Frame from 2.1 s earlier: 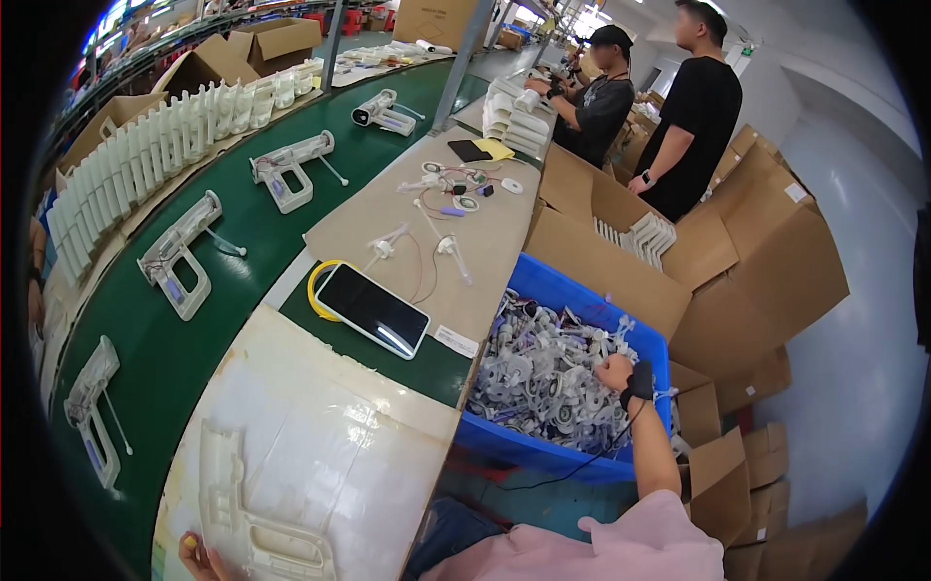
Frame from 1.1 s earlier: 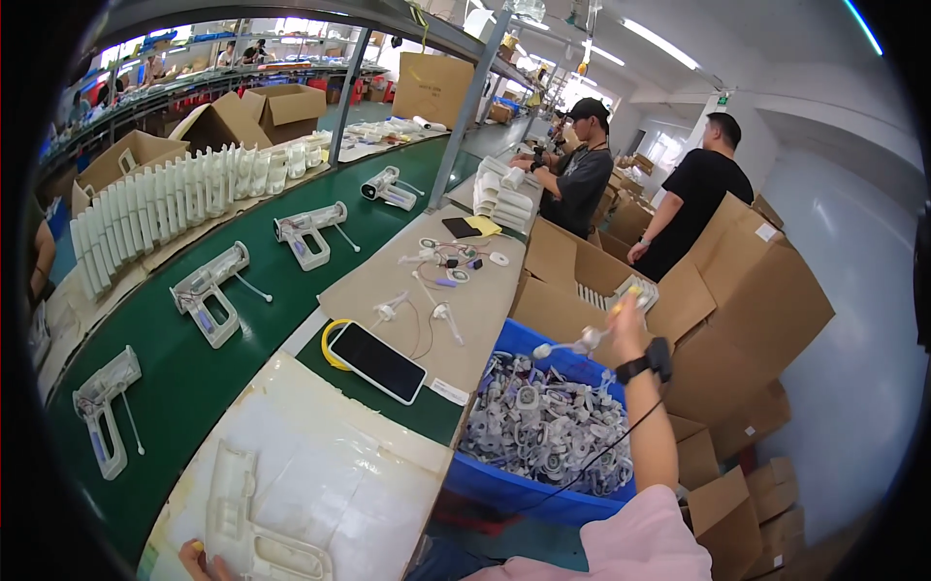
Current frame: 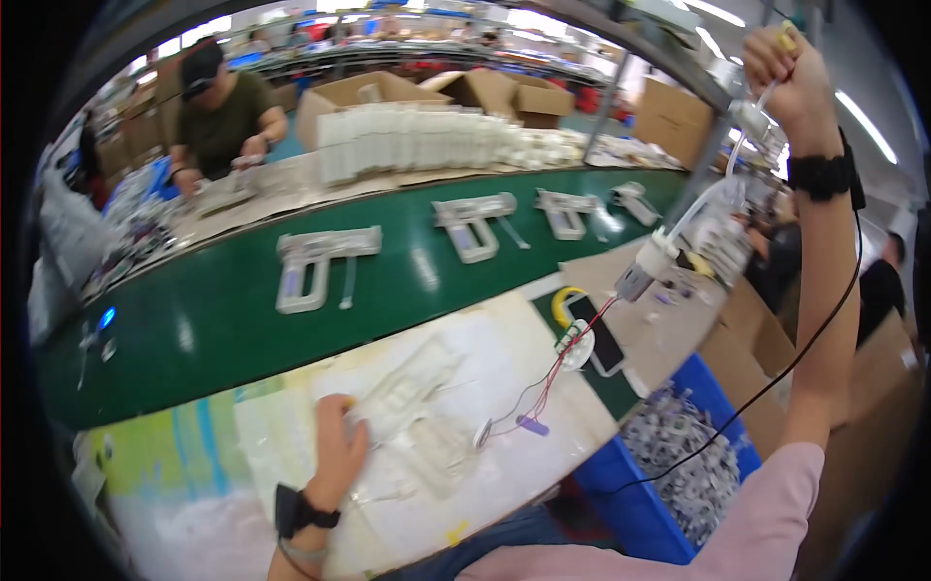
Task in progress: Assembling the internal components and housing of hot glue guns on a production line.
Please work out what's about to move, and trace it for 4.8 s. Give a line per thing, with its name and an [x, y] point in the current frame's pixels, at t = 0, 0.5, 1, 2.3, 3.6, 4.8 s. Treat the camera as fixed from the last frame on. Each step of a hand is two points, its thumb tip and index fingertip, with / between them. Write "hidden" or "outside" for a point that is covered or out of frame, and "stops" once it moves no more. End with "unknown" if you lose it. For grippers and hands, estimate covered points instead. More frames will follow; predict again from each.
white plastic gun housing half: [417, 414] [412, 415] [404, 416] [407, 419] [412, 442] [412, 442]
wired motor and battery assembly: [628, 288] [468, 347] [459, 346] [484, 343] [376, 297] [403, 348]
left hand: [357, 429]/[347, 406] [359, 430]/[348, 411] [356, 431]/[345, 411] [360, 427]/[352, 407] [346, 259]/[329, 240] [321, 327]/[284, 349]
right hand: [773, 18]/[788, 52] [492, 329]/[514, 307] [441, 309]/[458, 307] [494, 301]/[507, 301] [401, 234]/[401, 248] [427, 261]/[426, 276]

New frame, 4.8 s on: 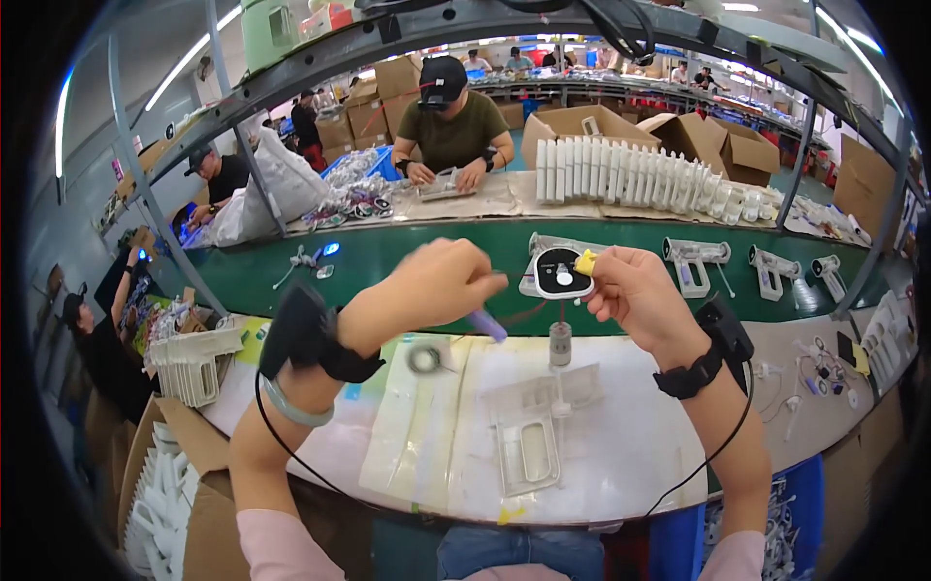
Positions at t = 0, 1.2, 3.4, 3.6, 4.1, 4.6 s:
white plastic gun housing half: [532, 421] [512, 440] [490, 422] [482, 421] [491, 430] [491, 417]
wired motor and battery assembly: [553, 320] [517, 418] [527, 412] [522, 410] [528, 414] [527, 417]
left hand: [501, 284]/[469, 291] [500, 431]/[492, 385] [494, 448]/[492, 396] [494, 444]/[493, 410] [505, 436]/[503, 420] [496, 435]/[492, 417]
right hand: [589, 260]/[587, 272] [514, 403]/[520, 403] [536, 453]/[538, 430] [537, 442]/[535, 419] [530, 449]/[529, 430] [517, 480]/[511, 459]

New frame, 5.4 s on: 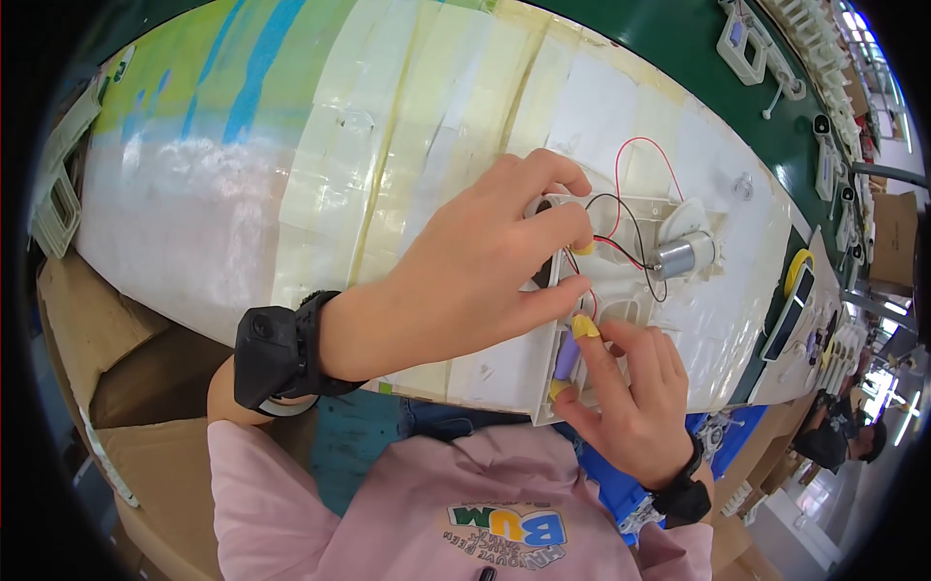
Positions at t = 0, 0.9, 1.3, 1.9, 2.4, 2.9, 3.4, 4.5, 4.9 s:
white plastic gun housing half: [611, 288] [608, 290] [628, 285] [634, 342] [634, 342] [634, 342] [634, 342] [569, 359] [631, 355]
wired motor and battery assembly: [640, 259] [639, 274] [638, 271] [645, 294] [619, 308] [653, 297] [665, 304] [629, 209] [606, 174]
left hand: [568, 281]/[573, 247] [567, 292]/[575, 263] [562, 281]/[586, 228] [695, 241]/[708, 214] [677, 225]/[705, 187] outside [746, 168]/[732, 163] [639, 314]/[670, 303] [556, 325]/[558, 305]
right hand: [575, 391]/[583, 331] [563, 417]/[578, 350] [603, 345]/[607, 333] [730, 327]/[740, 320] [687, 369]/[699, 369] [713, 336]/[729, 336] [761, 328]/[770, 322] [746, 157]/[724, 138] [717, 138]/[704, 118]

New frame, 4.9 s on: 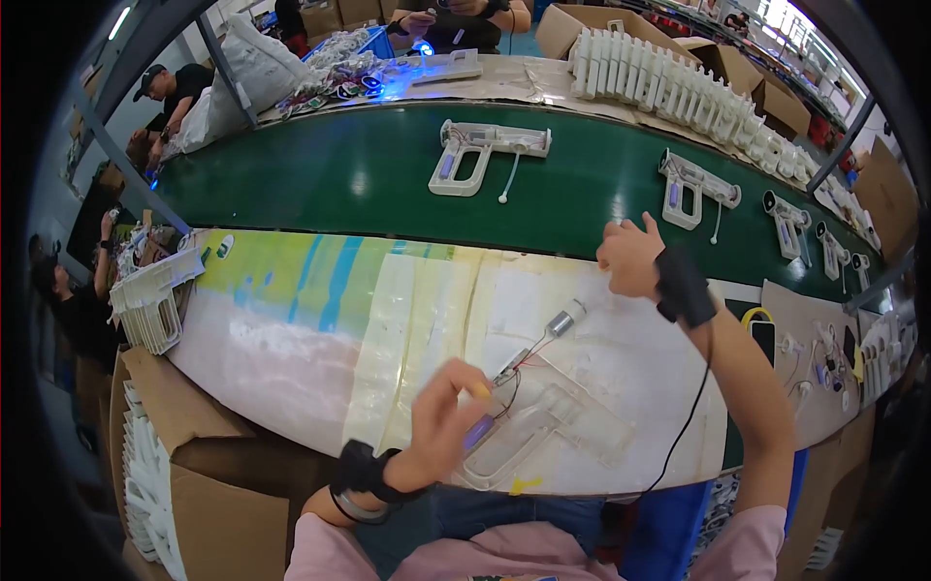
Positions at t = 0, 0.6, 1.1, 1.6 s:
white plastic gun housing half: [541, 418] [541, 418] [517, 434] [518, 438]
wired motor and battery assembly: [550, 334] [550, 361] [519, 379] [540, 373]
left hand: [486, 403]/[481, 391] [431, 335]/[413, 310] [493, 464]/[485, 447] [472, 443]/[482, 417]
right hand: [617, 278]/[607, 269] [589, 369]/[584, 347] [556, 375]/[546, 360] [589, 368]/[570, 344]

